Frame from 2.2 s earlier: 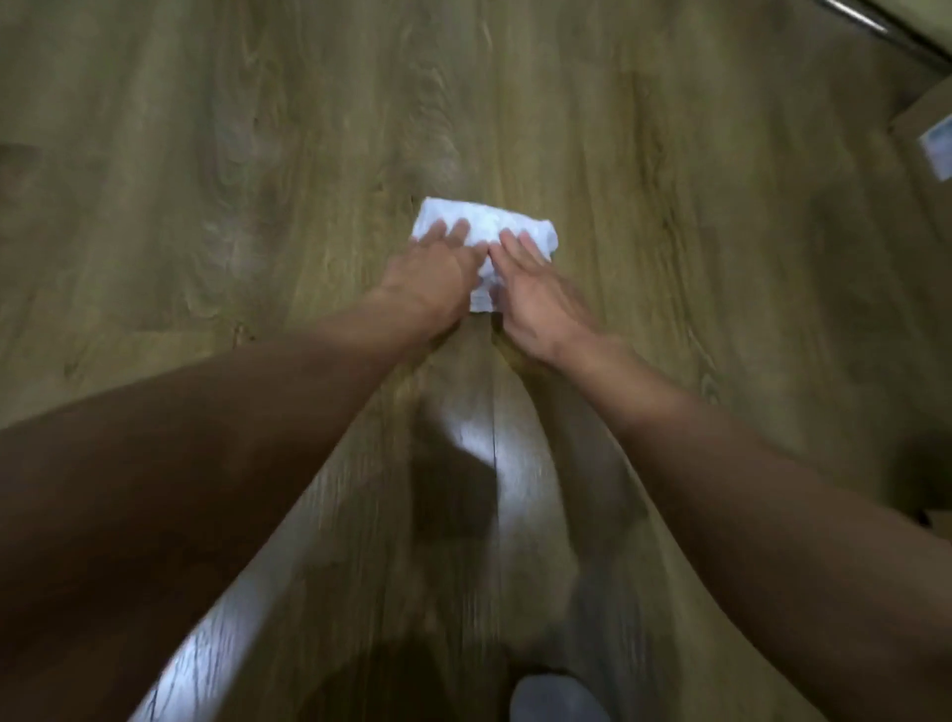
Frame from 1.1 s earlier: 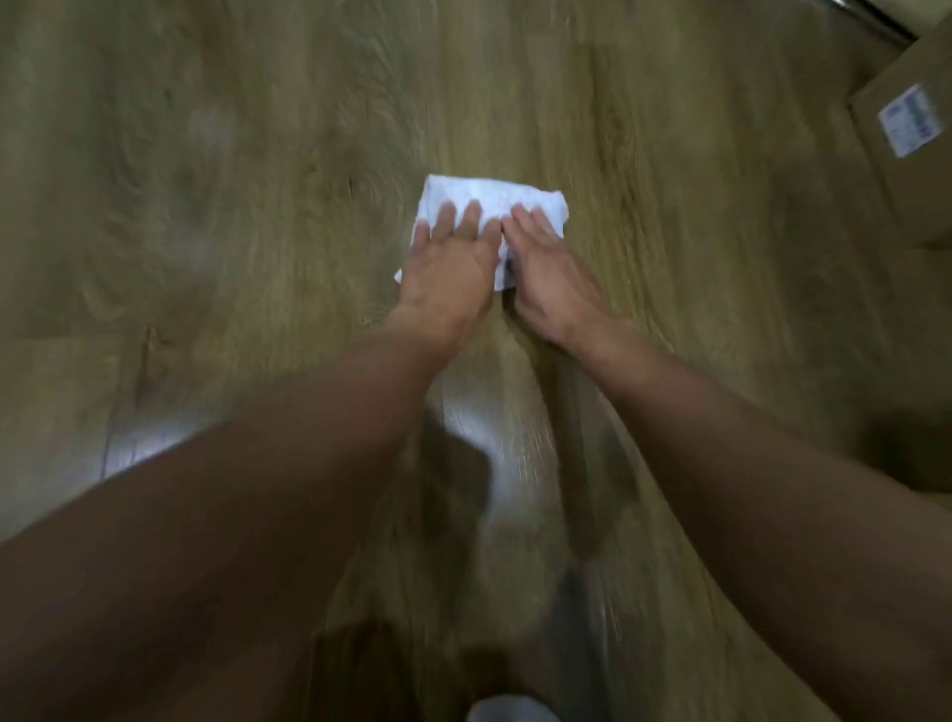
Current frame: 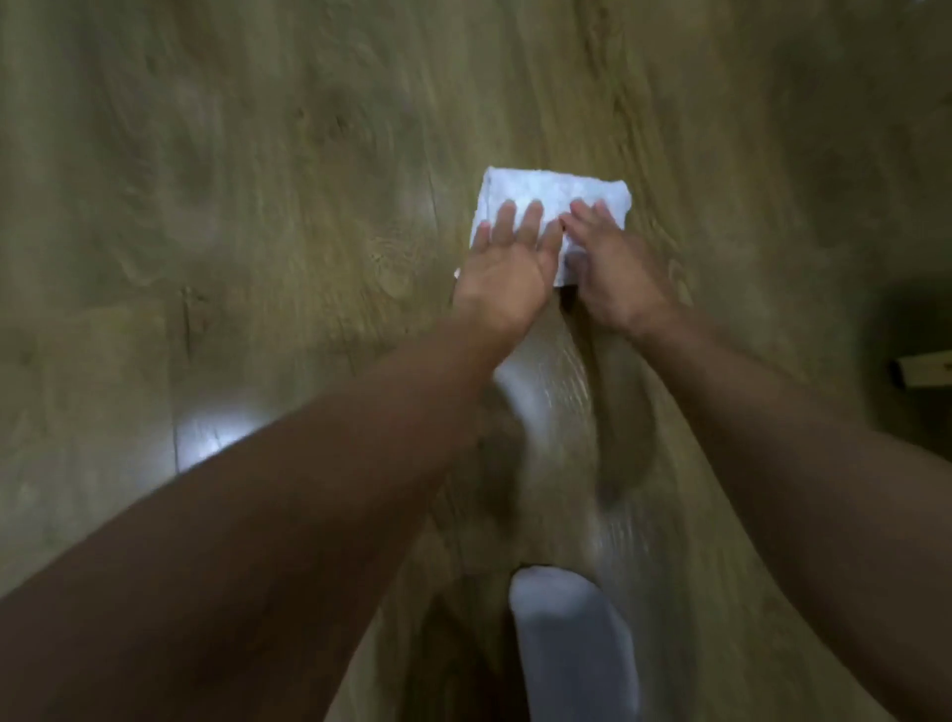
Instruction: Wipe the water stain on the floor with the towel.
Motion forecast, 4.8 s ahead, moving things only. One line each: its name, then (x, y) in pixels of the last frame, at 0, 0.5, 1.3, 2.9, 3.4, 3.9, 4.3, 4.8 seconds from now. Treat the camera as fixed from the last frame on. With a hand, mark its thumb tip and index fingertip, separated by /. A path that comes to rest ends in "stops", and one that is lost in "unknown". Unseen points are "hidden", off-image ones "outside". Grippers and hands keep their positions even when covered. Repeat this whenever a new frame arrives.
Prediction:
white folded towel: (547, 226) (511, 291) (443, 306) (550, 214) (614, 198) (687, 194) (739, 250) (721, 337)
left hand: (532, 259)/(548, 209) (485, 319)/(503, 274) (428, 347)/(434, 291) (553, 237)/(558, 200) (607, 221)/(618, 188) (683, 219)/(686, 189) (746, 281)/(759, 249) (723, 371)/(732, 334)
right hand: (577, 259)/(563, 220) (536, 333)/(526, 272) (473, 342)/(458, 289) (594, 246)/(571, 193) (657, 237)/(643, 183) (724, 217)/(711, 194) (739, 299)/(756, 256) (691, 382)/(747, 329)

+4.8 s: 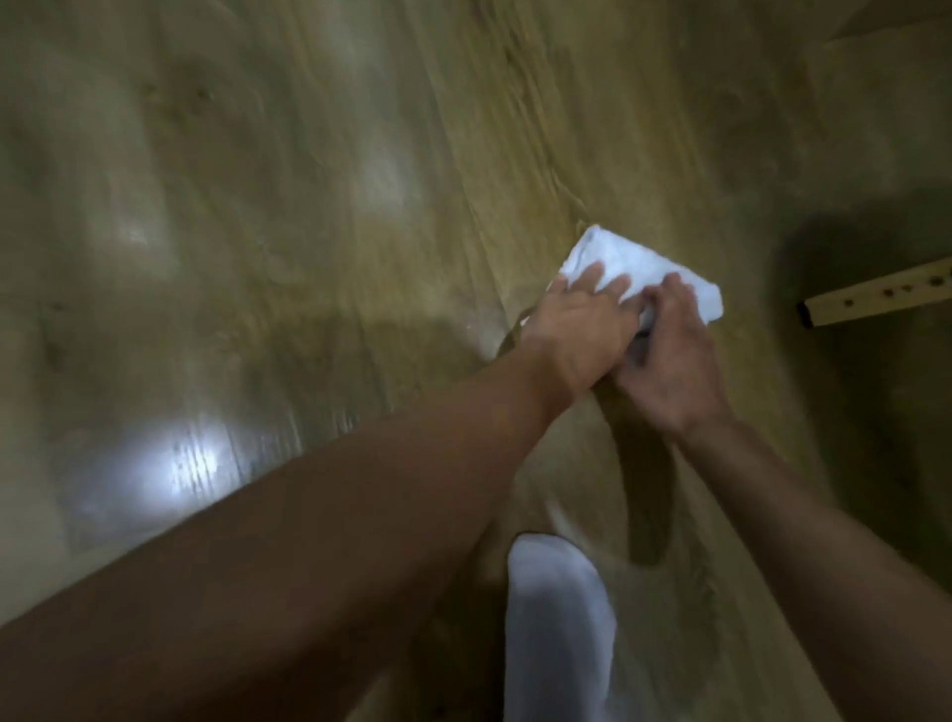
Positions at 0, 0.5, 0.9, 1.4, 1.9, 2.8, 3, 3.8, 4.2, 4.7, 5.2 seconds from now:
white folded towel: (628, 295) (493, 299) (446, 322) (371, 346) (354, 272) (285, 387) (262, 375) (163, 390) (97, 386) (13, 466) outside
left hand: (630, 330)/(640, 291) (469, 332)/(478, 287) (395, 371)/(427, 315) (352, 415)/(365, 381) (311, 301)/(314, 253) (260, 441)/(264, 391) (224, 430)/(232, 388) (104, 444)/(114, 397) (19, 444)/(33, 396) outside outside
right hand: (603, 344)/(654, 285) (472, 345)/(488, 284) (438, 383)/(454, 313) (389, 417)/(384, 341) (357, 331)/(346, 253) (285, 452)/(272, 370) (249, 428)/(237, 347) (154, 438)/(145, 394) (98, 433)/(65, 386) outside outside

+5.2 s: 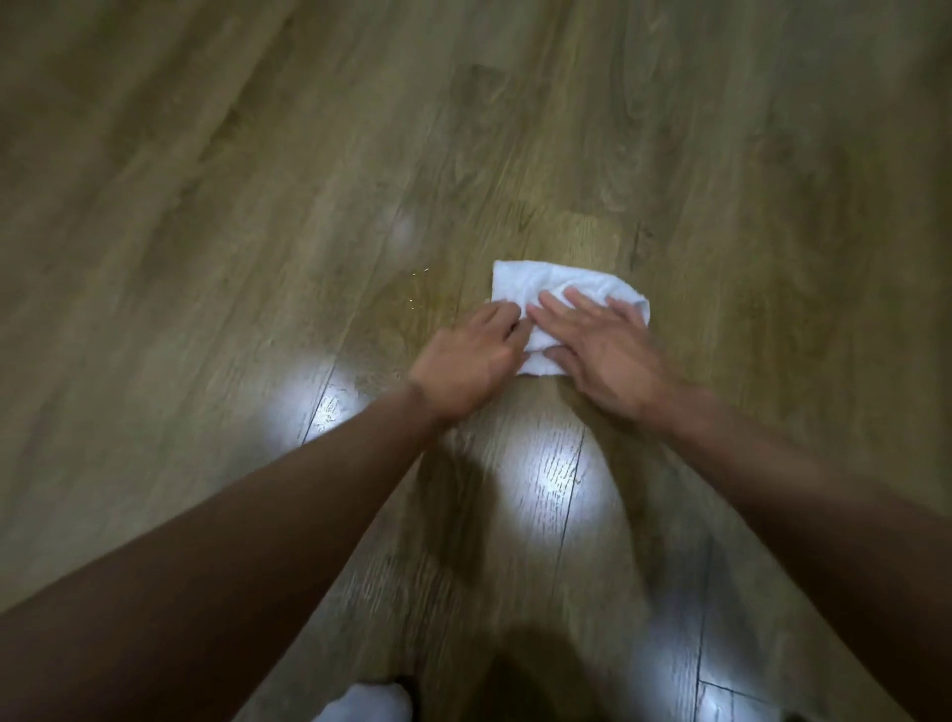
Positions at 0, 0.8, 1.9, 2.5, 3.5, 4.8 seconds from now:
white folded towel: (561, 316) (507, 258) (469, 252) (422, 275) (384, 291) (314, 270)
left hand: (515, 353)/(520, 317) (461, 282)/(466, 254) (421, 245)/(428, 245) (373, 301)/(373, 280) (323, 319)/(339, 299) (257, 294)/(285, 260)
right hand: (546, 344)/(530, 304) (490, 283)/(472, 255) (472, 280)/(465, 244) (417, 314)/(408, 274) (380, 325)/(367, 278) (312, 289)/(297, 241)

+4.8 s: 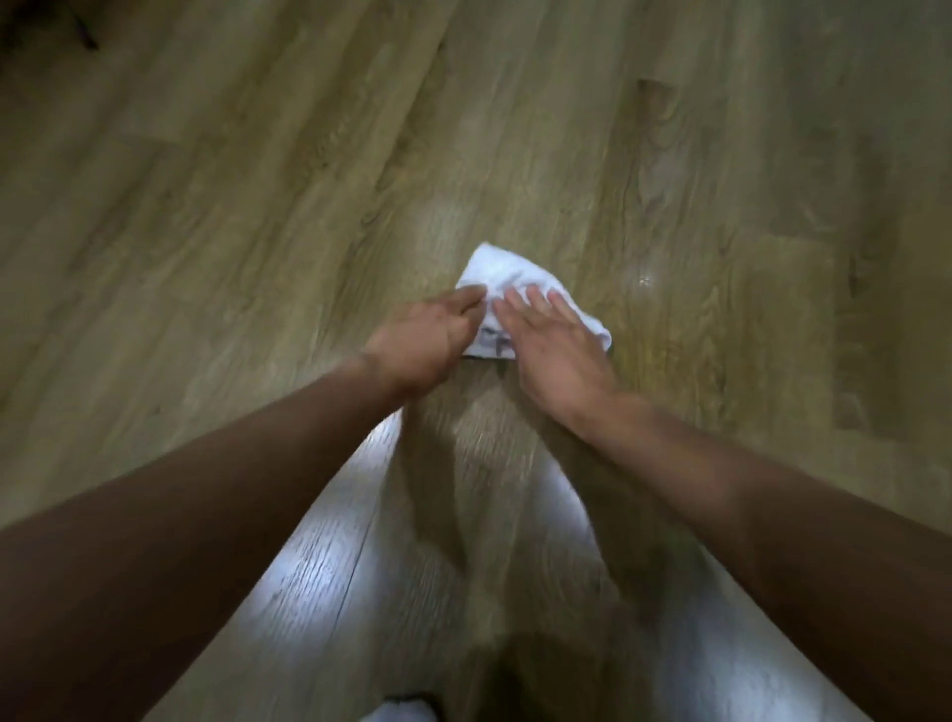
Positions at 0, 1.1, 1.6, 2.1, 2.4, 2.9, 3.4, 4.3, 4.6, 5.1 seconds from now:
white folded towel: (519, 305) (399, 247) (356, 240) (312, 257) (296, 311) (278, 311) (265, 271) (237, 404) (251, 412) (279, 391)
left hand: (461, 331)/(482, 294) (351, 282)/(368, 243) (301, 279)/(321, 236) (258, 280)/(275, 250) (251, 351)/(256, 304) (236, 349)/(232, 345) (242, 295)/(234, 280) (204, 446)/(213, 396) (217, 453)/(227, 400) (255, 426)/(261, 372)
right hand: (523, 327)/(503, 276) (403, 269)/(375, 232) (363, 261)/(329, 225) (311, 273)/(284, 241) (310, 346)/(265, 301) (299, 343)/(261, 311) (260, 298)/(249, 269) (249, 427)/(215, 398) (245, 447)/(226, 406) (281, 421)/(270, 377)

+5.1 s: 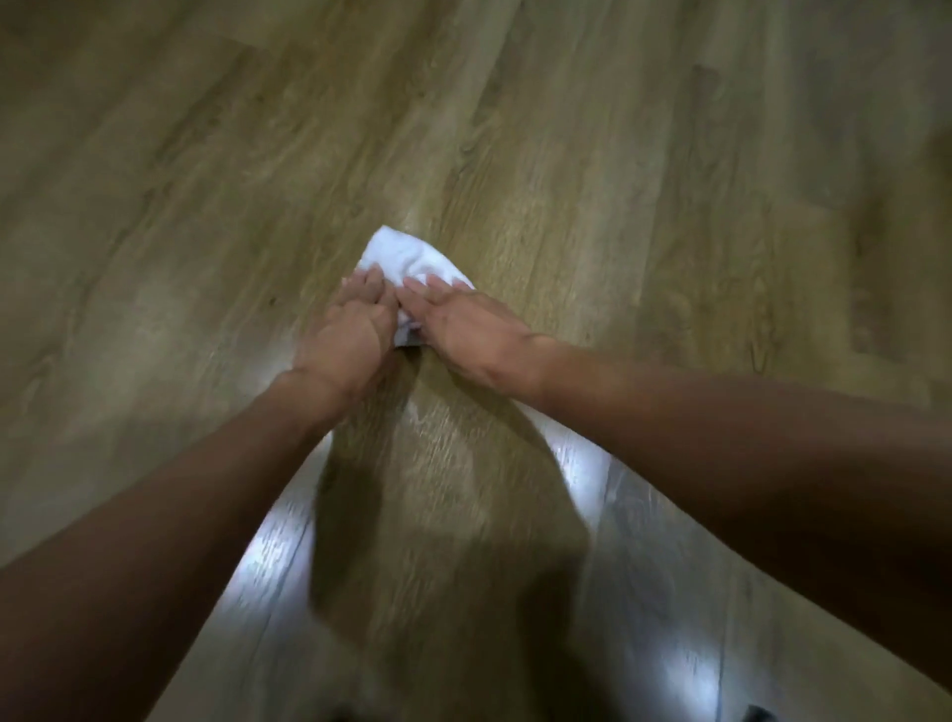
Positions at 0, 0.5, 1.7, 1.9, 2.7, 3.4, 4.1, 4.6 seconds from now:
white folded towel: (408, 287) (399, 288) (502, 360) (515, 334) (586, 392) (629, 431) (686, 408) (737, 461)
left hand: (383, 319)/(384, 271) (374, 316)/(378, 267) (475, 391)/(481, 333) (493, 359)/(495, 303) (559, 421)/(571, 365) (596, 463)/(616, 402) (646, 435)/(663, 378) (705, 497)/(728, 438)
right hand: (416, 312)/(398, 274) (420, 324)/(396, 278) (508, 394)/(482, 348) (535, 364)/(501, 324) (613, 430)/(580, 381) (656, 469)/(628, 422) (716, 420)/(702, 391) (776, 486)/(745, 441)

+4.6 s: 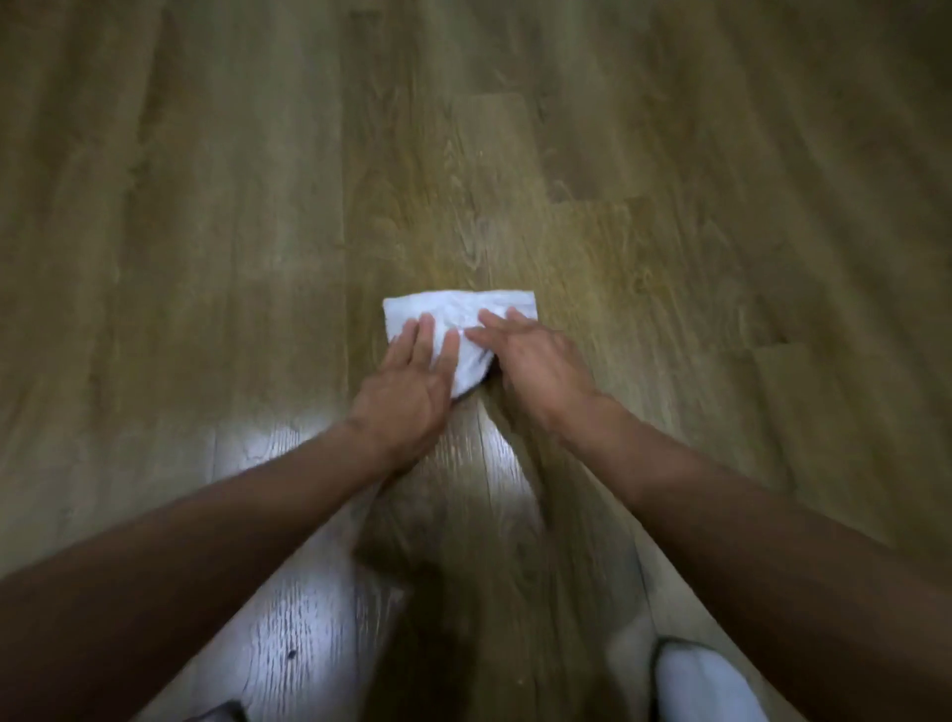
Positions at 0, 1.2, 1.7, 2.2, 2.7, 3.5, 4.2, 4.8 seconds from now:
white folded towel: (455, 336) (539, 351) (541, 317) (561, 315) (608, 306) (649, 350) (692, 396) (730, 388)
left hand: (440, 380)/(440, 320) (525, 391)/(521, 337) (498, 349)/(505, 342) (478, 366)/(479, 342) (478, 372)/(473, 356) (548, 351)/(542, 316) (567, 342)/(554, 310) (589, 334)/(550, 313)
right hand: (486, 342)/(466, 317) (512, 395)/(489, 317) (519, 343)/(498, 291) (565, 333)/(530, 295) (620, 323)/(587, 283) (648, 382)/(626, 330) (704, 418)/(672, 372) (753, 409)/(714, 364)

